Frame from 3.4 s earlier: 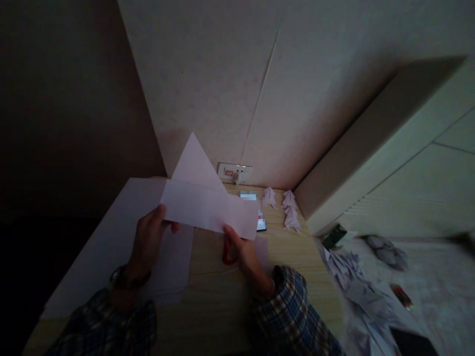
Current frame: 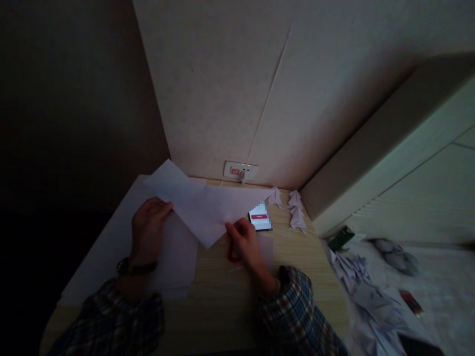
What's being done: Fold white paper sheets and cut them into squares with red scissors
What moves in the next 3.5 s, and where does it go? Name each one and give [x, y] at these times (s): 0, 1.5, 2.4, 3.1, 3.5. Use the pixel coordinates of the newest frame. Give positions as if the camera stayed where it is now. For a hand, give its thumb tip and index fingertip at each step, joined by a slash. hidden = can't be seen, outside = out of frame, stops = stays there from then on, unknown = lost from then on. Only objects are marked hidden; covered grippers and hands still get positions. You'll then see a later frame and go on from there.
left hand: [176, 204]/[165, 204] [154, 196]/[140, 207] [160, 197]/[150, 210] [186, 204]/[180, 206] [192, 208]/[183, 214]
right hand: [224, 221]/[231, 234] [220, 225]/[226, 234] [223, 221]/[224, 231] [225, 219]/[228, 231] [222, 223]/[221, 222]

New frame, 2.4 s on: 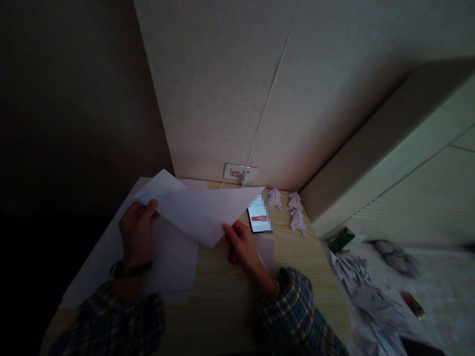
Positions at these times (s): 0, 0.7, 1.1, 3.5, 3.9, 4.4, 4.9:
folded white paper sheet: [199, 208] [206, 201] [205, 201] [207, 201] [210, 200] stops
left hand: [160, 199]/[150, 211] [186, 206]/[180, 208] [192, 210]/[184, 215] [157, 199]/[151, 207] [160, 203]/[157, 203] [180, 207]/[172, 201] [182, 208]/[171, 191]
right hand: [223, 222]/[224, 232] [225, 221]/[228, 232] [222, 225]/[221, 223] [226, 225]/[230, 232] [233, 220]/[236, 226] [234, 218]/[235, 217] unknown

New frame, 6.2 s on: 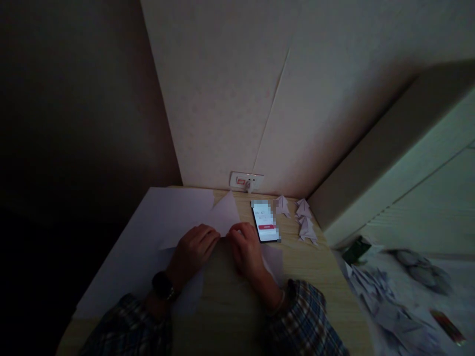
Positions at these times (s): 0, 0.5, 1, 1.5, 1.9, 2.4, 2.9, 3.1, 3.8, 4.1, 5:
folded white paper sheet: [217, 218] [216, 219] [218, 220] [214, 217] [215, 220] [215, 220] [215, 219] [215, 216] [213, 220] [220, 222] [180, 191]
left hand: [216, 236]/[219, 240] [217, 237]/[217, 243] [220, 235]/[218, 242] [213, 233]/[215, 237] [217, 236]/[219, 239] [216, 234]/[218, 240] [207, 229]/[210, 231] [196, 225]/[200, 224] [167, 217]/[172, 210] [215, 237]/[220, 236] [181, 213]/[170, 212]
right hand: [231, 237]/[223, 241] [229, 236]/[225, 239] [236, 233]/[233, 236] [243, 231]/[237, 234] [231, 234]/[227, 237] [237, 232]/[231, 233] [238, 231]/[234, 236] [241, 229]/[236, 235] [236, 235]/[228, 238] [238, 235]/[230, 237] [227, 237]/[227, 219]

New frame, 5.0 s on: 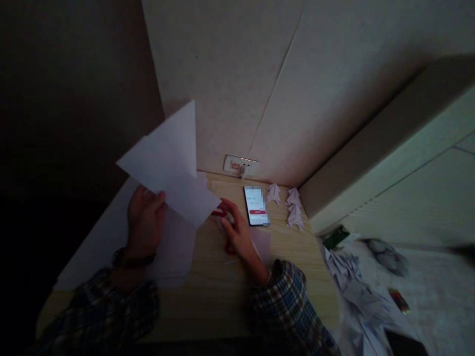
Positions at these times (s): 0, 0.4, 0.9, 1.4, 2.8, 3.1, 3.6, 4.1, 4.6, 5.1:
folded white paper sheet: [171, 168] [199, 184] [200, 185] [204, 183] [201, 183] [196, 185] [199, 189] [199, 185] [198, 191] [198, 198]
left hand: [171, 191]/[159, 189] [190, 199]/[183, 187] [172, 192]/[162, 189] [172, 191]/[166, 191] [180, 194]/[177, 192] [179, 194]/[176, 190] [181, 193]/[172, 175] [181, 195]/[179, 178] [179, 202]/[175, 174] [180, 202]/[178, 182]
right hand: [218, 217]/[219, 200] [220, 216]/[222, 205] [230, 212]/[230, 206] [234, 210]/[233, 207] [237, 207]/[237, 206] [239, 206]/[239, 204] [247, 207]/[245, 203] [255, 208]/[246, 215] [245, 207]/[246, 216] [238, 212]/[239, 205]

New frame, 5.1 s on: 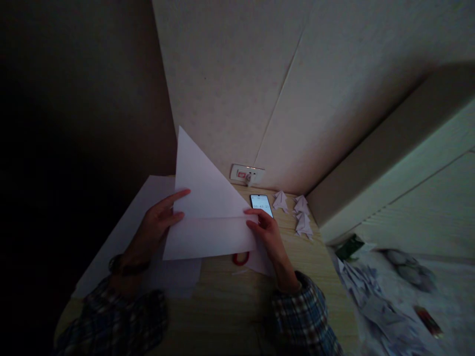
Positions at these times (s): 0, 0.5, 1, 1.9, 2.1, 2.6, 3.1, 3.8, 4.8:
folded white paper sheet: [206, 208] [209, 209] [212, 211] [215, 211] [214, 211] [214, 209] [240, 221] [240, 194] [231, 156]
left hand: [190, 212]/[188, 192] [191, 211]/[189, 191] [191, 210]/[193, 198] [185, 203]/[188, 197] [186, 205]/[186, 197] [187, 205]/[187, 201] [240, 195]/[249, 188] [218, 155]/[212, 150] [187, 138]/[151, 133]
right hand: [246, 221]/[247, 214] [249, 221]/[248, 211] [251, 216]/[256, 205] [260, 213]/[261, 214] [259, 214]/[260, 214] [257, 215]/[259, 211] [263, 202]/[259, 186] [288, 172]/[288, 166] [265, 164]/[268, 156]

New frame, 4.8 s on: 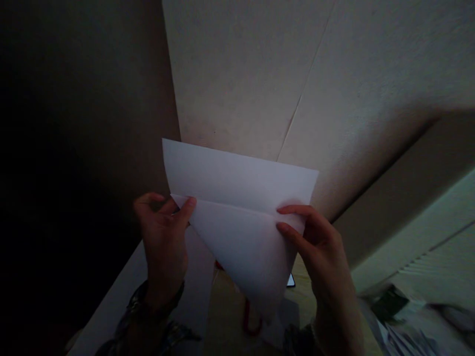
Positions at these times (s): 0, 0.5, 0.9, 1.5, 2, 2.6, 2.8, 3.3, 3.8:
folded white paper sheet: [241, 218] [239, 213] [235, 212] [246, 228] [248, 251] [248, 252] [248, 243] [248, 255] [250, 259]
left hand: [198, 199]/[163, 197] [201, 209]/[191, 191] [196, 208]/[192, 195] [193, 210]/[193, 215] [246, 238]/[256, 221] [247, 231]/[257, 213] [249, 229]/[255, 212] [249, 234]/[268, 227] [252, 231]/[267, 234]
right hand: [279, 224]/[281, 214] [275, 221]/[277, 210] [273, 223]/[272, 212] [277, 220]/[284, 210] [258, 227]/[277, 199] [261, 225]/[257, 233] [259, 228]/[255, 233] [264, 227]/[260, 231] [264, 226]/[263, 233]

